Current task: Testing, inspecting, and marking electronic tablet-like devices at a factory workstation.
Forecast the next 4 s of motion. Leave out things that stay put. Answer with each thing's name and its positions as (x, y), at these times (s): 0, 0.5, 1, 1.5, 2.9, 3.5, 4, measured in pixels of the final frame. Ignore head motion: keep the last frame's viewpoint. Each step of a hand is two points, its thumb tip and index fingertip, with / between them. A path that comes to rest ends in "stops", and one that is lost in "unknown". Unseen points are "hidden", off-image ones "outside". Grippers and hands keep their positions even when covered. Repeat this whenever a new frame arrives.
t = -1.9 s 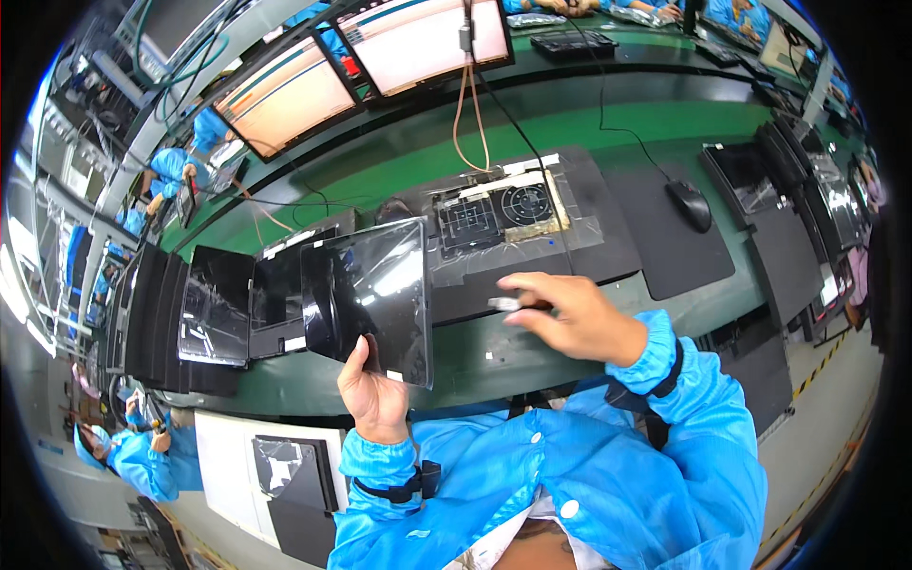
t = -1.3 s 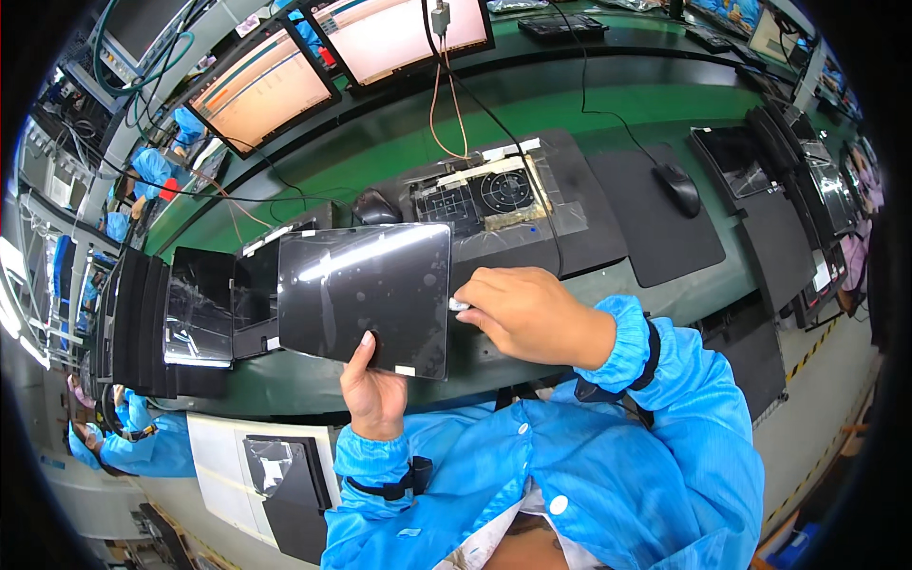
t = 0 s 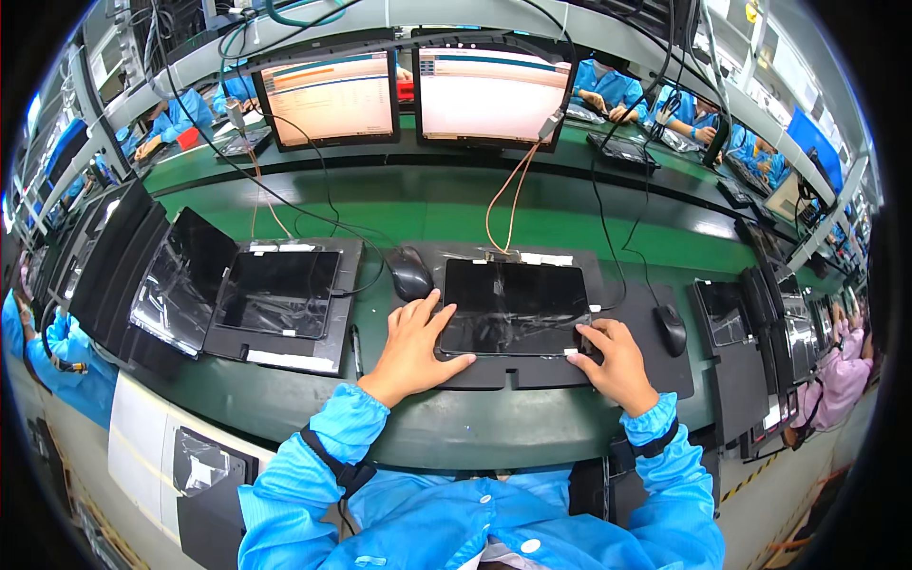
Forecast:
black tablet in protective film: (279, 292) (279, 292) (279, 292) (273, 293) (203, 532) stops
left hand: (466, 359)/(453, 306) (474, 356)/(458, 308) (315, 355)/(281, 308) (288, 334)/(274, 297) (186, 533)/(190, 531) (251, 477)/(247, 454) (482, 423)/(513, 414)
right hand: (573, 361)/(584, 328) (569, 356)/(578, 317) (379, 343)/(374, 320) (334, 293)/(341, 274) (389, 285)/(394, 252) (705, 331)/(727, 315) (744, 343)/(754, 327)

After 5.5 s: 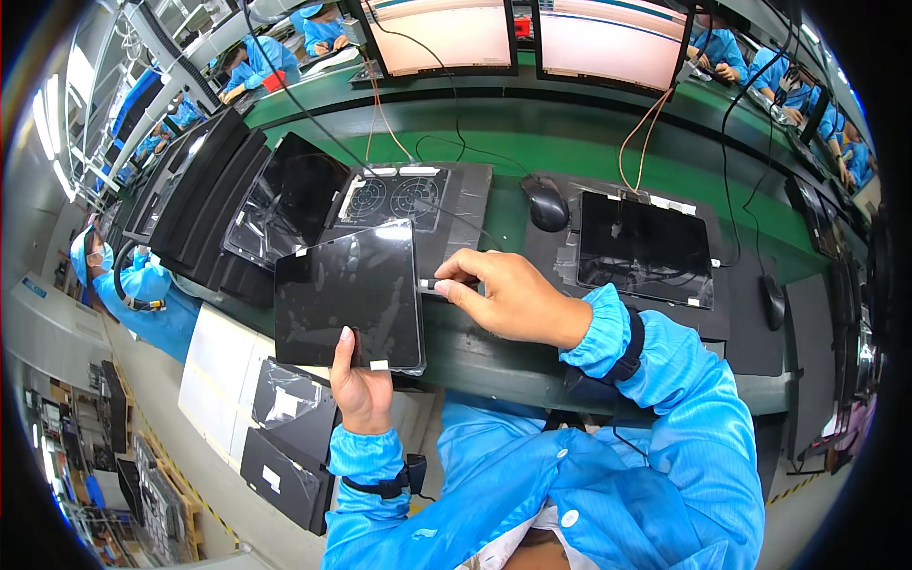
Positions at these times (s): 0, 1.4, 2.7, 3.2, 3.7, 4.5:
black tablet in protective film: (349, 299) (393, 217) (406, 214) stops
black marker pen: hidden hidden (483, 314) (393, 382) (300, 378) (291, 364)
black cable with dark plug: (430, 285) (483, 218) stops
left hand: (343, 331)/(343, 306) (373, 257)/(347, 251) (382, 257)/(347, 209) (316, 479)/(276, 475) (343, 492)/(302, 490) (345, 494)/(306, 492)
right hand: (443, 293)/(443, 279) (453, 270)/(433, 250) (486, 306)/(470, 291) (393, 389)/(378, 381) (284, 386)/(288, 368) (273, 375)/(284, 376)

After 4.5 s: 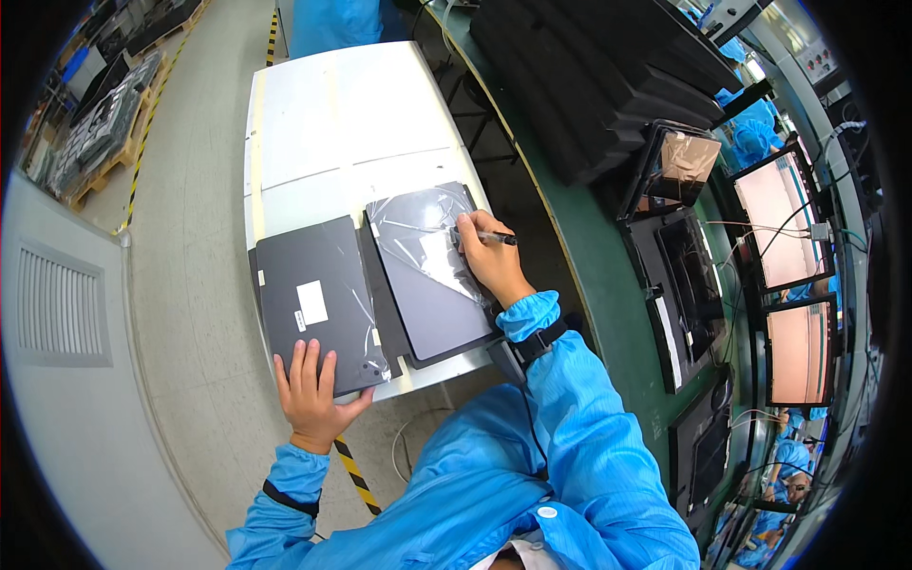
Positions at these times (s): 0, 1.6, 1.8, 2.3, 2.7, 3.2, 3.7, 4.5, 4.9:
black tablet in protective film: hidden (744, 494) (744, 494) (744, 494) (744, 494) (744, 494) (744, 494) (744, 494) (748, 449)
black tablet in protective film: hidden (734, 521) (734, 521) (734, 521) (734, 521) (734, 521) (734, 521) (734, 521) (735, 493)
black foam tray: hidden (737, 507) (737, 507) (737, 507) (737, 507) (737, 507) (737, 507) (724, 469) (724, 460)
black marker pen: (492, 237) (680, 432) (677, 402) stops
left hand: (364, 388)/(333, 354) (335, 255)/(313, 228) (362, 215)/(325, 193) (626, 453)/(629, 451) (625, 511)/(631, 515) (622, 513)/(629, 515) (620, 516)/(628, 519) (616, 508)/(624, 501) (632, 511)/(639, 507)
right hand: (462, 218)/(463, 230) (680, 445)/(675, 456) (685, 444)/(689, 448) outside outside outside outside (727, 502)/(714, 510) (731, 498)/(714, 507)

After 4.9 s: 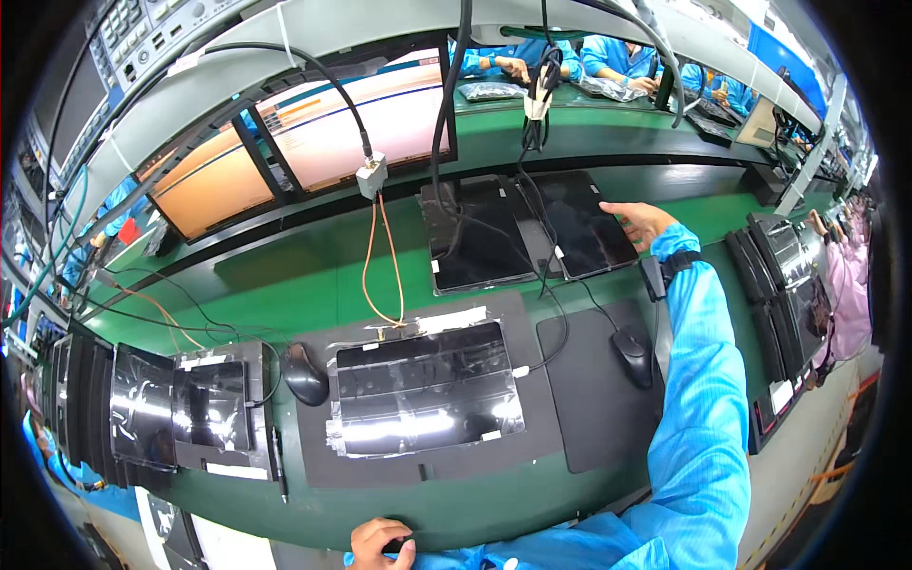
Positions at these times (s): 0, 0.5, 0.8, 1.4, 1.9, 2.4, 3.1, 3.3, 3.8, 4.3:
black tablet in protective film: (476, 232) (473, 229) (577, 218) (696, 276) (703, 294) stops
black tablet in protective film: (581, 224) (582, 210) (676, 245) (732, 373) (729, 393) stops
black foam tray: (675, 507) (675, 507) (675, 507) (675, 507) (675, 507) (674, 508) (672, 509) (670, 519) (695, 484) (445, 473)
black foam tray: (532, 231) (530, 219) (627, 231) (714, 319) (718, 340) stops
left hand: (411, 541)/(408, 534) (411, 536)/(406, 531) (412, 536)/(409, 534) (414, 527)/(412, 521) (408, 510)/(394, 485) (400, 500)/(375, 473) (380, 498)/(368, 473) (381, 521)/(374, 506) outside/(415, 547) (372, 532)/(362, 498)
right hand: (606, 207)/(625, 221) (607, 192)/(606, 206) (700, 238)/(691, 249) (751, 385)/(740, 381) (598, 468)/(606, 467) (537, 459)/(538, 458) (680, 526)/(692, 531) (710, 545)/(695, 538) (763, 482)/(749, 467) outside/(590, 504)

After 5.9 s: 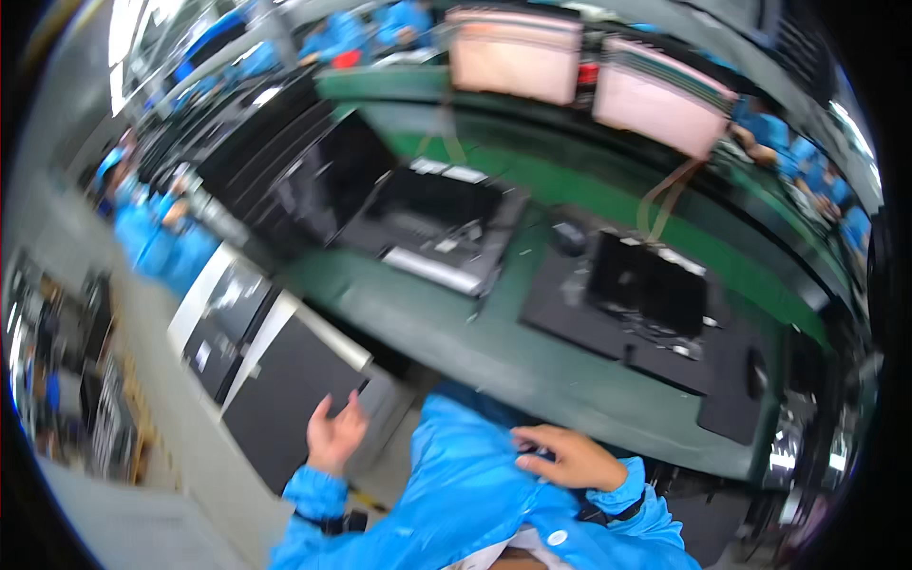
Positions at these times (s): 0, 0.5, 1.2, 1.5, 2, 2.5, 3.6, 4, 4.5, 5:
black tablet in protective film: (647, 291) (647, 291) (647, 291) (647, 291) (647, 291) (651, 295) (313, 371) stops
black tablet in protective film: (801, 368) (801, 368) (801, 368) (801, 368) (801, 368) (801, 368) (801, 368) (801, 368) (801, 368) (815, 341)
black foam tray: (292, 403) (287, 403) (308, 416) (296, 396) (309, 371) (371, 354) stops
black cable with white plug: (710, 322) (710, 322) (710, 322) (710, 322) (710, 322) (714, 325) (681, 355) stops
left hand: (327, 396)/(353, 394) (306, 430)/(319, 421) (266, 405)/(234, 375) (345, 440)/(323, 384) (341, 405)/(320, 361) (643, 368)/(666, 307) (270, 361)/(257, 366) (400, 354)/(397, 348) (538, 379)/(542, 378) (552, 382)/(556, 379)
right hand: (525, 458)/(520, 430) (517, 463)/(510, 431) (498, 464)/(495, 432) (546, 450)/(548, 418) (707, 332)/(717, 311) (708, 330)/(711, 322) (745, 370)/(763, 350) (744, 374)/(757, 356) (770, 373)/(789, 363) (812, 370)/(818, 364)

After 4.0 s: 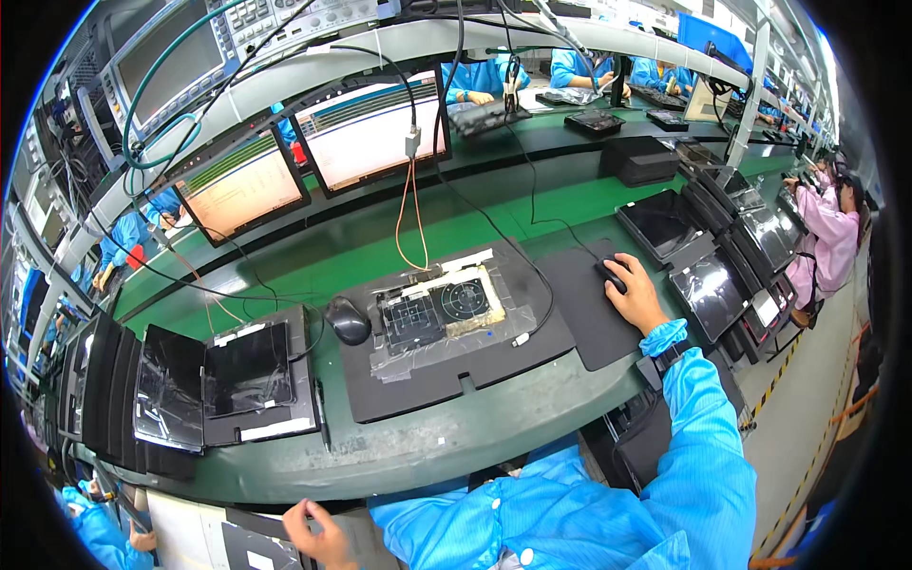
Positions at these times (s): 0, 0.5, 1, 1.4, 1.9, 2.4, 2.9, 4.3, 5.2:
black tablet in protective film: (660, 224) (660, 224) (655, 200) (459, 419) (324, 416) (335, 418) (353, 379) (451, 315) (429, 314)
black cable with white plug: (522, 339) (522, 339) (522, 339) (522, 339) (451, 404) (426, 416) (452, 334) (452, 334) hidden
left hand: (308, 505)/(303, 501) (416, 452)/(417, 450) (422, 451)/(425, 445) (395, 420)/(435, 400) (322, 454)/(327, 430) (335, 453)/(342, 432) (390, 406)/(402, 387) (433, 377)/(399, 331) (255, 404)/(242, 375)
right hand: (609, 286)/(608, 263) (633, 263)/(645, 238) (672, 223)/(674, 213) (564, 412)/(557, 410) (461, 409)/(451, 396) (434, 422)/(424, 406) (457, 375)/(451, 367) (528, 342)/(519, 315) (283, 361)/(281, 341)

